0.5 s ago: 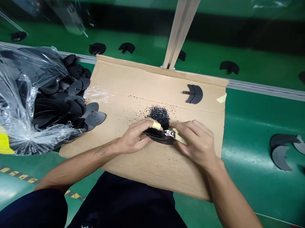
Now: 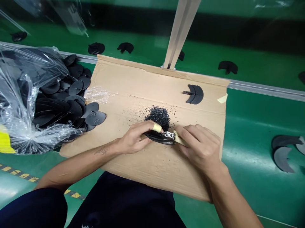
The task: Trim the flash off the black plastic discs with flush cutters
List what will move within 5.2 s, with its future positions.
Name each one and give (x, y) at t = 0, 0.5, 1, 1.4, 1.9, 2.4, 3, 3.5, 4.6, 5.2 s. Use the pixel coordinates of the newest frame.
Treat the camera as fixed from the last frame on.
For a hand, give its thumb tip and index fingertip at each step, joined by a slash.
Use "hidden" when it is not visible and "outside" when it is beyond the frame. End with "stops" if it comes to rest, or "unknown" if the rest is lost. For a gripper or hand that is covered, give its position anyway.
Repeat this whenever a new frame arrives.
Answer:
yellow-handled flush cutters: (176, 137) (177, 133) (184, 136) (186, 143) (192, 121) (192, 121) (196, 125) stops
black plastic disc assembly: (159, 137) (161, 136) (161, 132) (162, 138) (149, 47) (134, 50) stops
black crescent plastic piece with stem: (125, 47) (125, 47) (125, 47) (125, 47) (124, 45) (122, 43) (164, 100) (179, 127) (172, 131) (173, 132)
black oval plastic disc: (95, 118) (95, 118) (95, 118) (95, 118) (95, 118) (95, 118) (95, 117) (95, 116) (161, 127) (165, 131)
left hand: (157, 135)/(163, 132) (158, 136)/(167, 131) (163, 134)/(164, 128) (163, 134)/(164, 136) (145, 45)/(148, 47) (125, 34)/(123, 34) (151, 94)/(150, 93) (95, 114)/(94, 108) (161, 125)/(157, 121) (163, 128)/(161, 122)
right hand: (179, 130)/(174, 129) (177, 128)/(174, 125) (171, 133)/(173, 127) (175, 137)/(174, 137) (186, 120)/(187, 116) (188, 118)/(188, 118) (172, 129)/(178, 109) (173, 127)/(169, 117) (164, 132)/(167, 131) (166, 132)/(168, 133)

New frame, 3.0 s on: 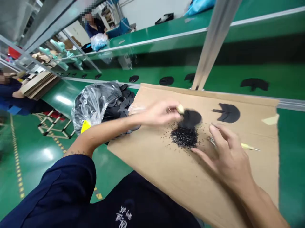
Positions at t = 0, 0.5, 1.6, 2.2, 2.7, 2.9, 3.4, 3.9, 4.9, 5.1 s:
yellow-handled flush cutters: (242, 146) (242, 146) (242, 146) (242, 146) (242, 146) (242, 146) (242, 146) (242, 146) (242, 146) (219, 144)
black crescent plastic piece with stem: (191, 118) (207, 150) (197, 141) (198, 142) (194, 142) (191, 143) (188, 145) (187, 144) (185, 137) (180, 134)
black oval plastic disc: (135, 126) (134, 126) (187, 141) (190, 144) (189, 146) (188, 148) (187, 151) (186, 151) (184, 142) (179, 139)
left hand: (179, 113)/(178, 112) (132, 125)/(133, 120) (187, 140)/(183, 136) (189, 143)/(187, 137) (192, 149)/(193, 143) (191, 151)/(193, 145) (191, 153)/(193, 146) (191, 153)/(193, 147) (190, 148)/(193, 140) (190, 145)/(191, 138)
right hand: (198, 145)/(203, 126) (199, 141)/(195, 134) (190, 146)/(193, 147) (192, 146)/(194, 149) (192, 150)/(193, 148) (193, 151)/(190, 150) (191, 153)/(187, 153) (192, 154)/(185, 148) (198, 154)/(198, 141) (214, 148)/(217, 139)

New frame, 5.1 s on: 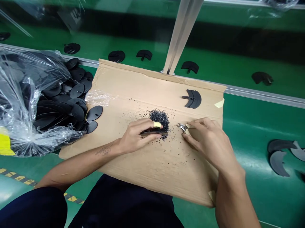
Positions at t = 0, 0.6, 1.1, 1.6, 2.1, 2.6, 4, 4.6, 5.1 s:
yellow-handled flush cutters: (187, 129) (177, 143) (176, 143) (177, 138) (195, 133) (198, 121) (178, 138) (178, 141) (178, 136)
black crescent plastic piece with stem: (152, 132) (156, 138) (156, 139) (157, 138) (148, 118) (155, 120) (160, 138) stops
black oval plastic disc: (152, 132) (155, 138) (155, 139) (155, 139) (147, 118) (153, 120) (159, 139) stops
left hand: (162, 135)/(163, 127) (164, 142)/(165, 134) (164, 145)/(165, 138) (162, 139)/(164, 134) (152, 119)/(150, 113) (155, 123)/(148, 118) (159, 138)/(163, 133) (160, 140)/(163, 136) (159, 139)/(168, 133)
right hand: (183, 132)/(185, 123) (169, 144)/(169, 133) (170, 145)/(168, 137) (171, 139)/(169, 130) (181, 133)/(183, 120) (192, 122)/(187, 111) (176, 134)/(173, 129) (179, 132)/(176, 131) (179, 131)/(176, 127)

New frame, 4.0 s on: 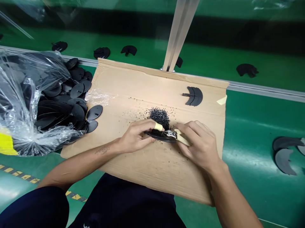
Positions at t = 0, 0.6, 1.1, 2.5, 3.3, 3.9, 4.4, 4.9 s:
yellow-handled flush cutters: (178, 136) (178, 139) (178, 134) (187, 128) (188, 128) (191, 127) stops
black crescent plastic piece with stem: (160, 136) (161, 139) (162, 138) (146, 29) (132, 52) stops
black crescent plastic piece with stem: (129, 50) (129, 50) (129, 50) hidden (128, 41) (183, 146) (188, 141) (197, 145)
black oval plastic disc: (159, 137) (159, 140) (161, 139) (145, 29) (132, 52) stops
black oval plastic disc: (94, 113) (94, 113) (94, 113) (94, 113) (94, 113) (104, 114) (111, 114) (180, 143)
left hand: (159, 136)/(163, 131) (161, 139)/(164, 134) (159, 137)/(168, 131) (144, 41)/(145, 44) (121, 45)/(122, 44) (103, 111)/(106, 112) (109, 112)/(112, 113) (166, 134)/(178, 121)
right hand: (176, 132)/(173, 127) (180, 130)/(177, 129) (180, 129)/(176, 125) (183, 125)/(181, 123) (182, 125)/(182, 119) (173, 129)/(171, 125) (173, 129)/(170, 125) (177, 130)/(174, 122)

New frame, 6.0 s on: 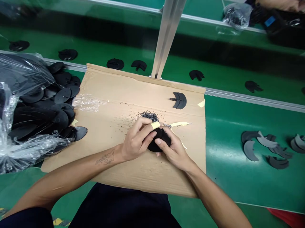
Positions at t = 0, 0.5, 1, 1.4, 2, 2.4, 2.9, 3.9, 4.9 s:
black crescent plastic piece with stem: (161, 139) (161, 141) (156, 140) (157, 142) (162, 137) (156, 139) (155, 140) stops
black oval plastic disc: (155, 139) (160, 144) (151, 142) (153, 144) (158, 138) (153, 140) stops
left hand: (155, 132)/(162, 122) (156, 132)/(164, 123) (155, 127)/(155, 128) (155, 129)/(157, 130) (159, 139)/(157, 131) (159, 142)/(160, 131) (156, 141)/(159, 136) (156, 142)/(159, 137) (155, 133)/(157, 129)
right hand: (155, 138)/(150, 128) (155, 137)/(150, 129) (151, 139)/(149, 133) (152, 137)/(150, 136) (160, 137)/(159, 134) (159, 140)/(157, 139) (158, 138)/(154, 139) (158, 139)/(154, 141) (155, 137)/(163, 146)

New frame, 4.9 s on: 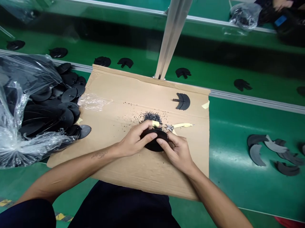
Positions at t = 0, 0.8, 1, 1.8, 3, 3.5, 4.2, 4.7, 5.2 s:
yellow-handled flush cutters: (176, 127) (176, 127) (176, 127) (176, 127) (170, 134) (171, 132) (167, 145) (171, 134) (172, 134)
black crescent plastic piece with stem: (155, 140) (154, 136) (155, 138) (150, 132) (150, 131) (152, 133) (157, 134) stops
black oval plastic disc: (154, 140) (153, 137) (154, 139) (149, 132) (149, 131) (150, 134) (156, 134) stops
left hand: (157, 133)/(160, 129) (159, 140)/(162, 132) (160, 141)/(160, 134) (154, 124)/(156, 122) (157, 134)/(157, 129) (158, 136)/(160, 130) (151, 131)/(161, 129) stops
right hand: (157, 137)/(166, 147) (158, 140)/(156, 140) (157, 140)/(156, 139) (164, 138)/(167, 125) (166, 138)/(163, 128) (167, 134)/(164, 125) (165, 141)/(160, 135) (170, 133)/(163, 122) (169, 132)/(164, 122)

